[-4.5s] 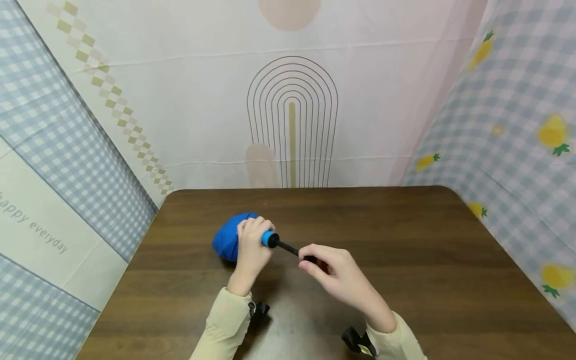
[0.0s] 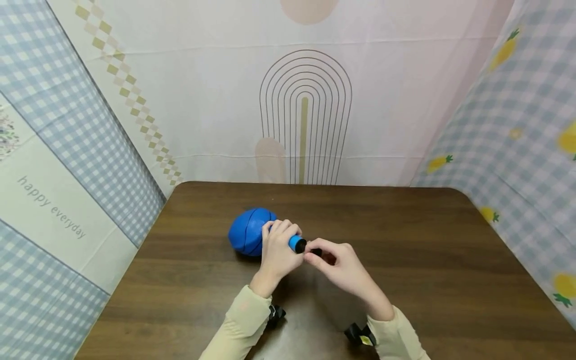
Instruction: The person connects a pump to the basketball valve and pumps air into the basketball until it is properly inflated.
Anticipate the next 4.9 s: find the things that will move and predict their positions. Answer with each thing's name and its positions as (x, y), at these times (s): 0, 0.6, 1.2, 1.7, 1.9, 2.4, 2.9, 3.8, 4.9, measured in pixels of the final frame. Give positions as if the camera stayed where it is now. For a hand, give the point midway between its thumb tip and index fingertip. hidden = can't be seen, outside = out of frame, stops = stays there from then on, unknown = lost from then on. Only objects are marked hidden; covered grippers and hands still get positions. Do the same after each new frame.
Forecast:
small blue basketball: (252, 232) (267, 235) (253, 230) (252, 232) (253, 233) (249, 234) (264, 237) (264, 235) (261, 229)
blue hand pump with black handle: (293, 242) (302, 249) (290, 241) (294, 244) (295, 244) (288, 240) (301, 252) (301, 250) (298, 240)
left hand: (307, 240) (319, 250) (304, 239) (309, 243) (308, 242) (304, 239) (314, 250) (317, 248) (312, 242)
right hand: (307, 255) (308, 257) (321, 273) (303, 255) (306, 258) (315, 257) (311, 260) (311, 260) (325, 258)

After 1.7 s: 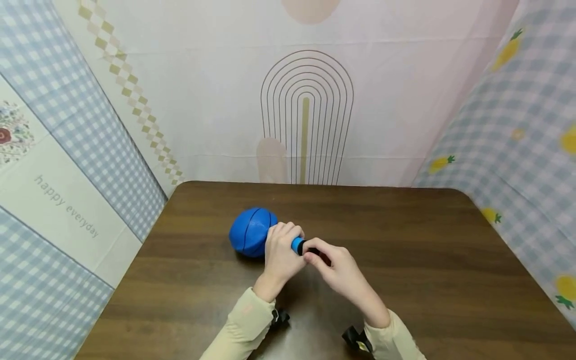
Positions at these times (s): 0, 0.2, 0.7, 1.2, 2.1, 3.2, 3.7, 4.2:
small blue basketball: (253, 232) (254, 233) (250, 233) (265, 237) (265, 234) (262, 228) (263, 227) (256, 226)
right hand: (304, 255) (307, 257) (316, 257) (312, 259) (312, 260) (326, 257) (313, 253) (333, 260)

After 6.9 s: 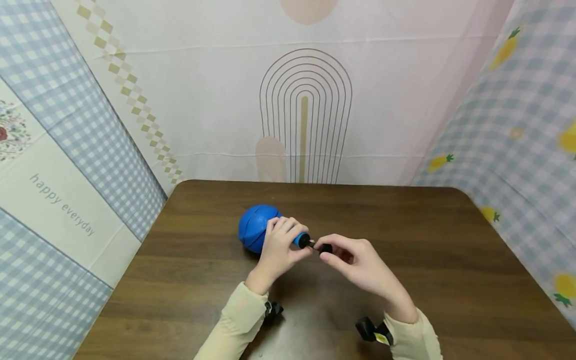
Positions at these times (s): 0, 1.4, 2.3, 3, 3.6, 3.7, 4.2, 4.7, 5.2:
small blue basketball: (261, 229) (265, 222) (264, 223) (262, 220) (273, 221) (273, 220) (273, 222) (269, 218) (269, 219)
blue hand pump with black handle: (299, 239) (303, 232) (298, 229) (290, 226) (303, 237) (299, 233) (305, 239) (295, 228) (302, 234)
left hand: (313, 239) (317, 231) (312, 230) (305, 225) (318, 238) (313, 234) (319, 239) (308, 225) (315, 232)
right hand: (321, 253) (319, 240) (320, 242) (322, 254) (310, 250) (310, 257) (310, 249) (319, 262) (311, 246)

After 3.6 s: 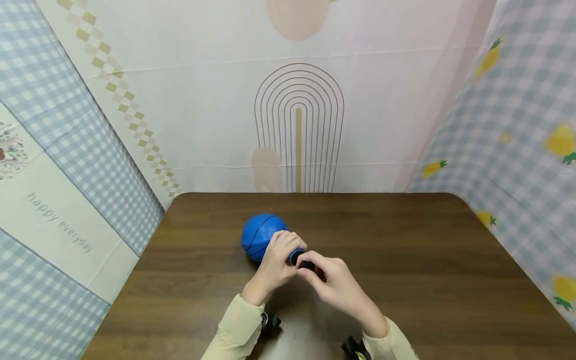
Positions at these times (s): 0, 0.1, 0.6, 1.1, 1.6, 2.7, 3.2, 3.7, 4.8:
small blue basketball: (264, 238) (263, 237) (264, 239) (260, 234) (261, 235) (253, 232) (263, 237) (251, 234) (254, 235)
blue hand pump with black handle: (293, 256) (289, 251) (295, 258) (285, 246) (294, 252) (280, 242) (299, 253) (278, 240) (286, 244)
left hand: (310, 256) (305, 252) (311, 257) (300, 242) (308, 249) (296, 237) (315, 251) (292, 236) (299, 240)
right hand: (300, 270) (298, 278) (300, 270) (306, 285) (302, 265) (316, 277) (307, 261) (313, 268) (309, 263)

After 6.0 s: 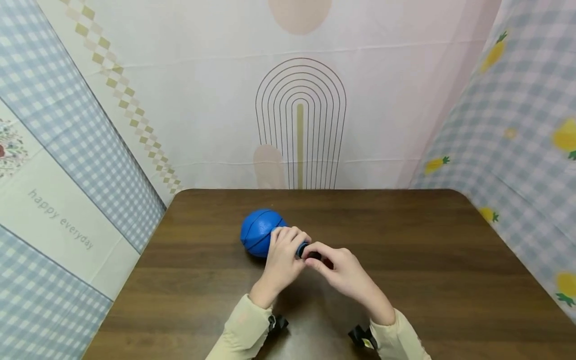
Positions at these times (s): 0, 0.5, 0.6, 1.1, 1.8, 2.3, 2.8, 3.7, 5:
blue hand pump with black handle: (300, 249) (287, 242) (295, 246) (287, 242) (302, 255) (291, 247) (301, 252) (300, 252) (314, 243)
left hand: (315, 247) (303, 238) (310, 243) (303, 238) (319, 254) (307, 245) (315, 250) (314, 248) (294, 236)
right hand: (306, 260) (314, 265) (313, 262) (314, 266) (309, 267) (318, 281) (311, 266) (309, 266) (327, 259)

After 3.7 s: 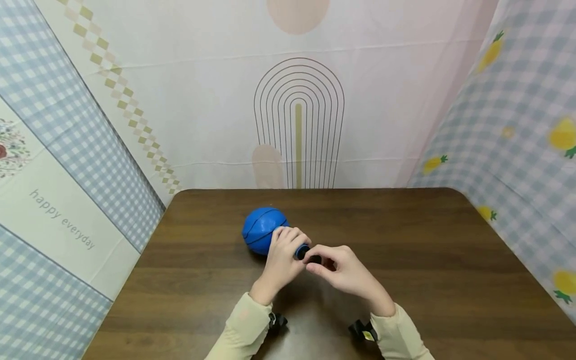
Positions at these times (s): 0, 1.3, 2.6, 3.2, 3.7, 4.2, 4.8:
blue hand pump with black handle: (300, 251) (313, 243) (316, 243) (317, 244) (319, 245) (369, 231) (355, 236)
left hand: (313, 247) (294, 235) (294, 237) (294, 236) (295, 237) (263, 227) (266, 227)
right hand: (309, 265) (326, 258) (322, 248) (324, 250) (327, 251) (375, 237) (364, 239)

